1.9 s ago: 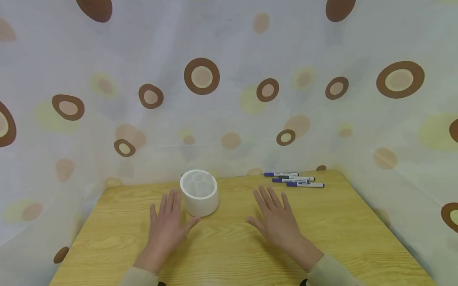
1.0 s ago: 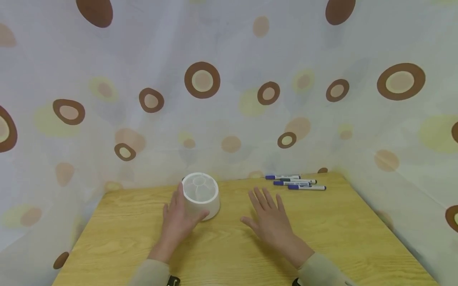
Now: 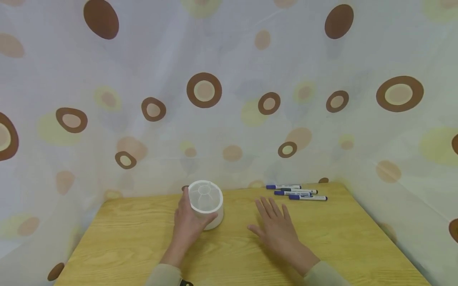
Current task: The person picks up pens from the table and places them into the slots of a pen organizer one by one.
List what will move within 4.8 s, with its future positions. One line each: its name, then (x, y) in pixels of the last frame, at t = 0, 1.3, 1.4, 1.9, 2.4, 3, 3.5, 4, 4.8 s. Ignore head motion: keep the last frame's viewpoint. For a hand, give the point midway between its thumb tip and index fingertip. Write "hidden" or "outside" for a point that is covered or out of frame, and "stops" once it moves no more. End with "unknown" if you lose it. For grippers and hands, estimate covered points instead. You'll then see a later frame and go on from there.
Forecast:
white round pen organizer: (206, 204) (217, 209) (218, 210) (224, 214) (228, 217) (230, 219) (230, 221) (232, 223) (232, 224)
left hand: (209, 198) (217, 201) (218, 202) (226, 205) (230, 208) (230, 209) (230, 211) stops
right hand: (257, 210) (277, 199) (278, 199) (285, 199) (293, 198) (302, 198) (309, 197) (315, 197) (320, 198)

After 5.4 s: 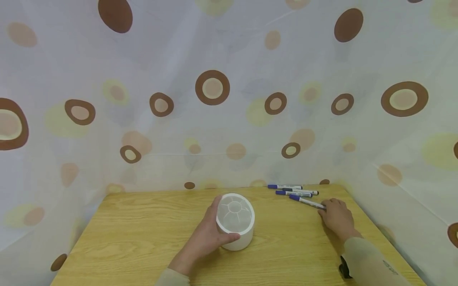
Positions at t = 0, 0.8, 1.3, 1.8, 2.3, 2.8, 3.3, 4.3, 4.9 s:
white marker with blue cap: (308, 203) (308, 200) (300, 195) (287, 190) (275, 185) (266, 181) (256, 182) (249, 189) (239, 197)
right hand: (322, 205) (321, 202) (310, 191) (297, 182) (287, 177) (279, 174) (270, 173) (258, 179) (262, 176)

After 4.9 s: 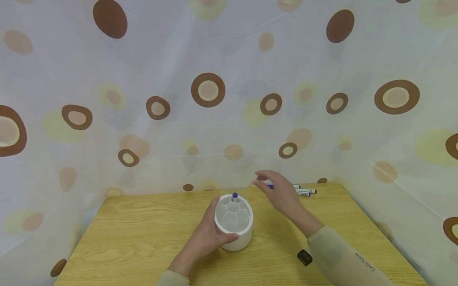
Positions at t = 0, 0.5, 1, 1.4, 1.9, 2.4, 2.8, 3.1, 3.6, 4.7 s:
white marker with blue cap: (302, 194) (302, 194) (302, 194) (302, 194) (302, 194) (302, 194) (291, 192) (291, 193) (292, 195) (294, 196)
right hand: (260, 176) (272, 176) (283, 178) (287, 180) (292, 185) (298, 190) (299, 192) (300, 193) (304, 196) (307, 200)

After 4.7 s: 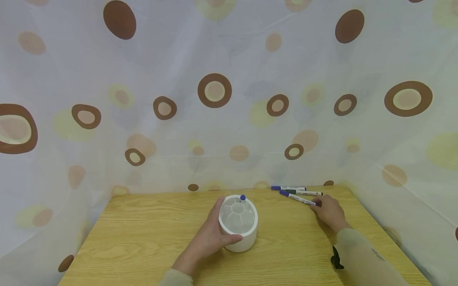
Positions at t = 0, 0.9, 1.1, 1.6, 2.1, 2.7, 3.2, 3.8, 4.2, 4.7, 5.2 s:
white marker with blue cap: (300, 199) (299, 195) (298, 191) (281, 189) (271, 191) (273, 197) (265, 200) (260, 206) (244, 198) stops
right hand: (313, 203) (312, 196) (309, 191) (298, 185) (291, 184) (292, 184) (284, 185) (273, 190) (269, 191) (273, 192) (286, 191)

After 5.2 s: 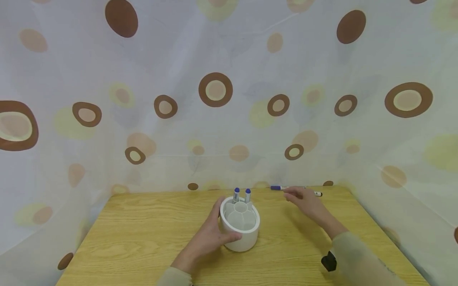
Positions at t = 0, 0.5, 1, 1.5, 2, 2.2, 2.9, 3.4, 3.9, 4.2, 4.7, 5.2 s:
white marker with black cap: (317, 194) (317, 194) (317, 194) (303, 191) (305, 195) (305, 196) (306, 197) (301, 191) (289, 188) (281, 191) (271, 195) (265, 197)
right hand: (286, 191) (302, 190) (312, 192) (314, 193) (317, 199) (318, 201) (317, 197) (312, 187) (302, 181) (295, 181) (284, 184) (276, 188)

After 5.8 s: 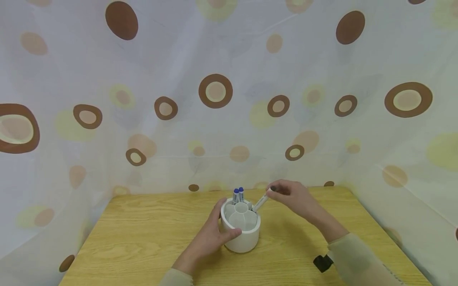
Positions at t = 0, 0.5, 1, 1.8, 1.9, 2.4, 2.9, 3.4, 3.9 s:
white marker with black cap: (261, 202) (258, 211) stops
right hand: (270, 191) (270, 188) (281, 182) (290, 183) (291, 183) (297, 186) (303, 188) (301, 189) (301, 195)

